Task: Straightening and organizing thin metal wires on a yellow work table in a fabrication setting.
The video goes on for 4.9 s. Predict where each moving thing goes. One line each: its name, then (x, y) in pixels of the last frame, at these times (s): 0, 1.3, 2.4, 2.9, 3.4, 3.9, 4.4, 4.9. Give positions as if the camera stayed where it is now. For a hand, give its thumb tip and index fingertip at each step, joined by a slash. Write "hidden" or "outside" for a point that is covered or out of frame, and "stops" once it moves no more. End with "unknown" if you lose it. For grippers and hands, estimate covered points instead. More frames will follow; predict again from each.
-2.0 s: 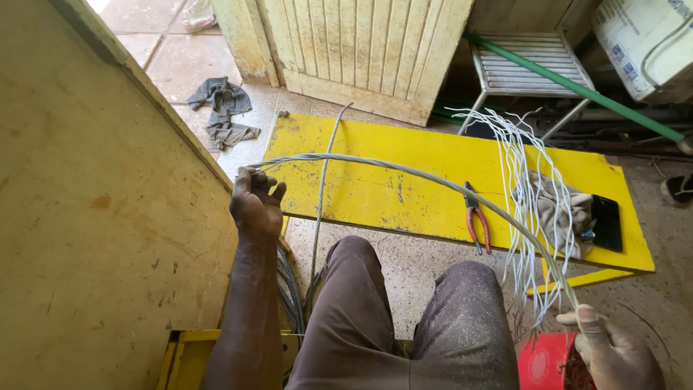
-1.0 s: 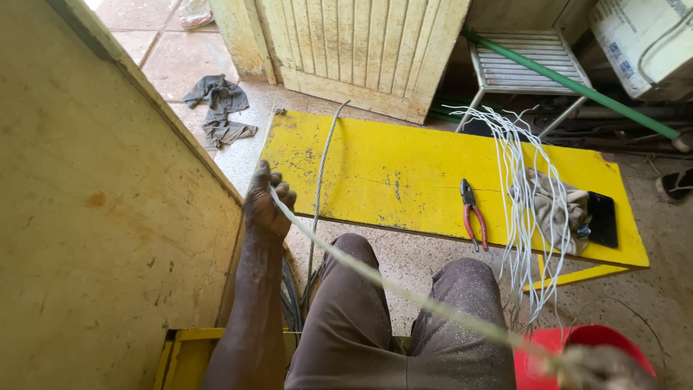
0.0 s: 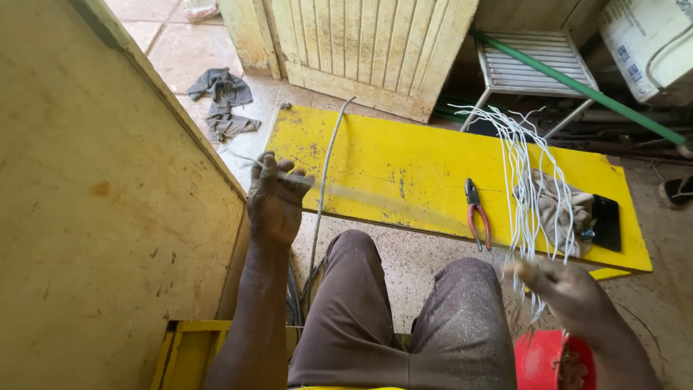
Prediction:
twisted multi-strand metal cable: (395, 208) (425, 224) (344, 181) (355, 200) (377, 221) (376, 182) (375, 189) (362, 242)
single wavy wire strand: hidden hidden (358, 149) (364, 169) (371, 189) (407, 177) (457, 155) (522, 146)
left hand: (268, 161)/(271, 158) (446, 239)/(451, 226) (353, 175)/(361, 151) (359, 169)/(358, 135) (335, 168)/(310, 160) (357, 161)/(363, 166) (375, 167)/(376, 178) (342, 164)/(346, 171)
right hand: (523, 262)/(503, 269) (452, 259)/(450, 265) (429, 287)/(417, 287) (407, 299)/(395, 303) (458, 275)/(450, 284) (485, 259)/(475, 264) (480, 269)/(473, 270) (511, 292)/(493, 296)

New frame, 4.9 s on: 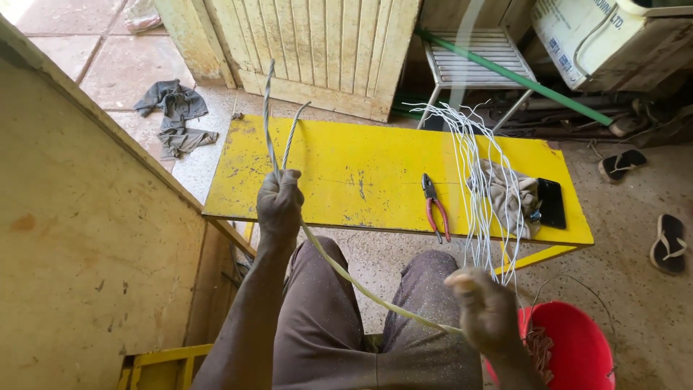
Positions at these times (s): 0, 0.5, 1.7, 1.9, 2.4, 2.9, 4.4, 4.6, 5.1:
twisted multi-strand metal cable: (319, 249) (338, 281) (336, 254) (321, 257) (364, 315) (377, 304) (395, 313) (406, 253) (344, 174)
single wavy wire strand: (459, 141) (507, 159) hidden hidden hidden hidden hidden hidden hidden
left hand: (291, 173)/(296, 179) (266, 180)/(291, 187) (323, 210)/(333, 223) (290, 195)/(287, 188) (244, 177)/(246, 171) (222, 183)/(227, 182) (210, 206)/(216, 212) (163, 223)/(174, 223) (366, 272)/(360, 262)
right hand: (462, 283)/(448, 288) (522, 189)/(515, 194) (344, 249)/(333, 241) (334, 284)/(330, 263) (333, 315)/(326, 288) (345, 293)/(333, 269) (350, 312)/(337, 291) (366, 261)/(358, 264) (329, 193)/(328, 184)

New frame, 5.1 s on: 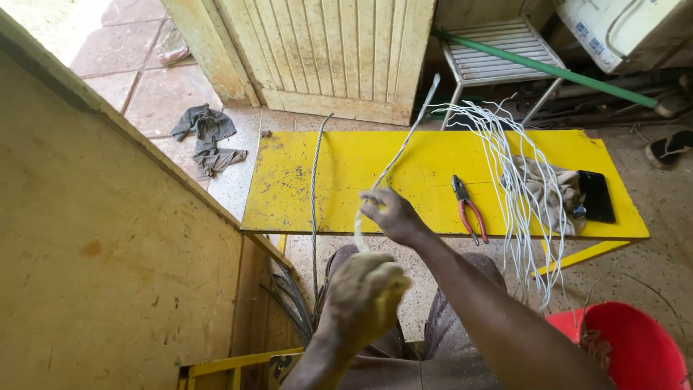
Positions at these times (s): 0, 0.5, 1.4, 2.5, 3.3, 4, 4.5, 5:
twisted multi-strand metal cable: (377, 184) (372, 193) (411, 191) (382, 195) (418, 195) (415, 180) (415, 178) (443, 179)
left hand: (407, 281)/(400, 271) (439, 308)/(448, 296) (407, 299)/(403, 306) (408, 300)/(398, 300) (411, 295)/(410, 304) (410, 293)/(415, 295) (401, 280)/(410, 288) (406, 283)/(411, 294)
right hand: (362, 204)/(360, 195) (407, 264)/(397, 257) (406, 257)/(404, 245) (387, 265)/(391, 244) (413, 264)/(411, 268) (411, 261)/(416, 261) (415, 263)/(411, 257) (428, 259)/(422, 250)

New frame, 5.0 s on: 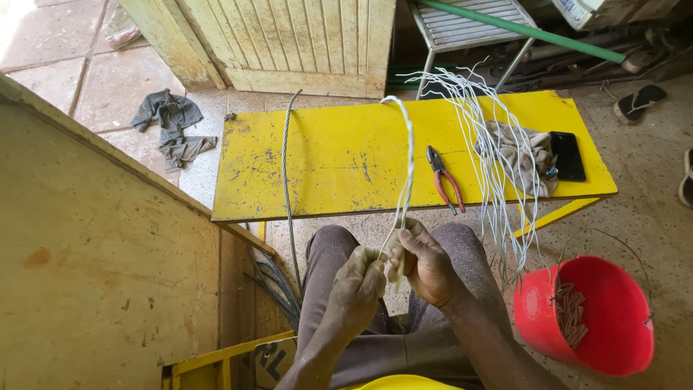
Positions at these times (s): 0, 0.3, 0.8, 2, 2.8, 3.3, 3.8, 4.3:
twisted multi-strand metal cable: (410, 152) (357, 166) (356, 174) (387, 149) (367, 115) (443, 110) (440, 75) (398, 106)
single wavy wire strand: hidden hidden hidden (388, 189) (379, 196) (433, 172) (383, 141) (376, 146)
left hand: (379, 262)/(385, 272) (385, 270)/(389, 272) (366, 239)/(369, 244) (391, 204)/(396, 222) (385, 224)/(398, 237) (420, 208)/(433, 221) (364, 202)/(376, 223) (376, 216)/(389, 235)
right hand: (401, 235)/(395, 227) (378, 243)/(370, 233) (388, 262)/(375, 266) (426, 259)/(402, 285) (430, 262)/(423, 270) (450, 250)/(436, 281) (479, 230)/(474, 247) (454, 220)/(453, 233)

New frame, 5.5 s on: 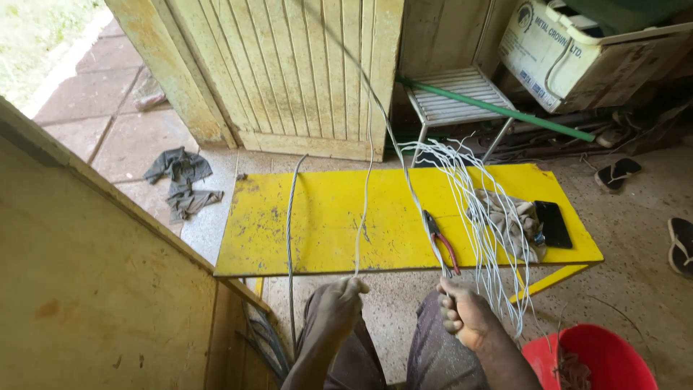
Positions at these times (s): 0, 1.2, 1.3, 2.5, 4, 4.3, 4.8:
twisted multi-strand metal cable: (395, 146) (380, 169) (380, 172) (408, 167) (345, 220) (356, 218) (353, 222)
single wavy wire strand: (365, 206) (340, 207) (339, 207) (378, 223) (426, 217) (425, 225) (499, 212)
left hand: (353, 283)/(368, 293) (328, 277)/(327, 296) (328, 272)/(337, 292) (386, 301)/(396, 321) (423, 327)/(424, 347) (390, 289)/(397, 291) (385, 285)/(394, 280)
right hand: (444, 282)/(439, 293) (459, 270)/(467, 290) (453, 272)/(466, 296) (461, 255)/(452, 267) (419, 308)/(421, 327) (421, 309)/(415, 327) (499, 241)/(487, 245)

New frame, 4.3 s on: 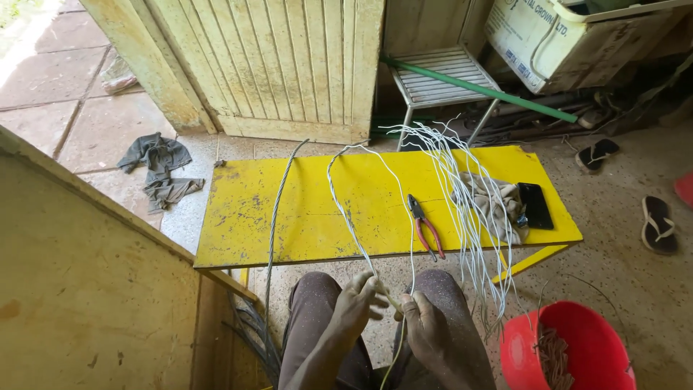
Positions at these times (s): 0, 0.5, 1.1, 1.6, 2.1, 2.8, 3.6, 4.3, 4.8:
twisted multi-strand metal cable: (338, 206) (334, 210) (333, 217) (329, 229) (323, 235) (334, 235) (328, 215) (352, 216) (436, 195)
single wavy wire strand: (408, 211) (482, 195) (500, 202) hidden hidden hidden hidden hidden hidden
left hand: (373, 277)/(381, 278) (369, 273)/(378, 268) (371, 276)/(380, 274) (362, 268)/(369, 267) (355, 262)/(362, 262) (375, 277)/(383, 287) (384, 293)/(381, 280) (389, 318)/(394, 303) (373, 334)/(385, 345)
right hand: (405, 295)/(399, 313) (482, 225)/(470, 229) (492, 245)/(496, 241) (425, 307)/(410, 317) (424, 330)/(417, 310) (423, 313)/(427, 304) (384, 313)/(392, 299) (382, 279)/(377, 272) (428, 243)/(434, 226)

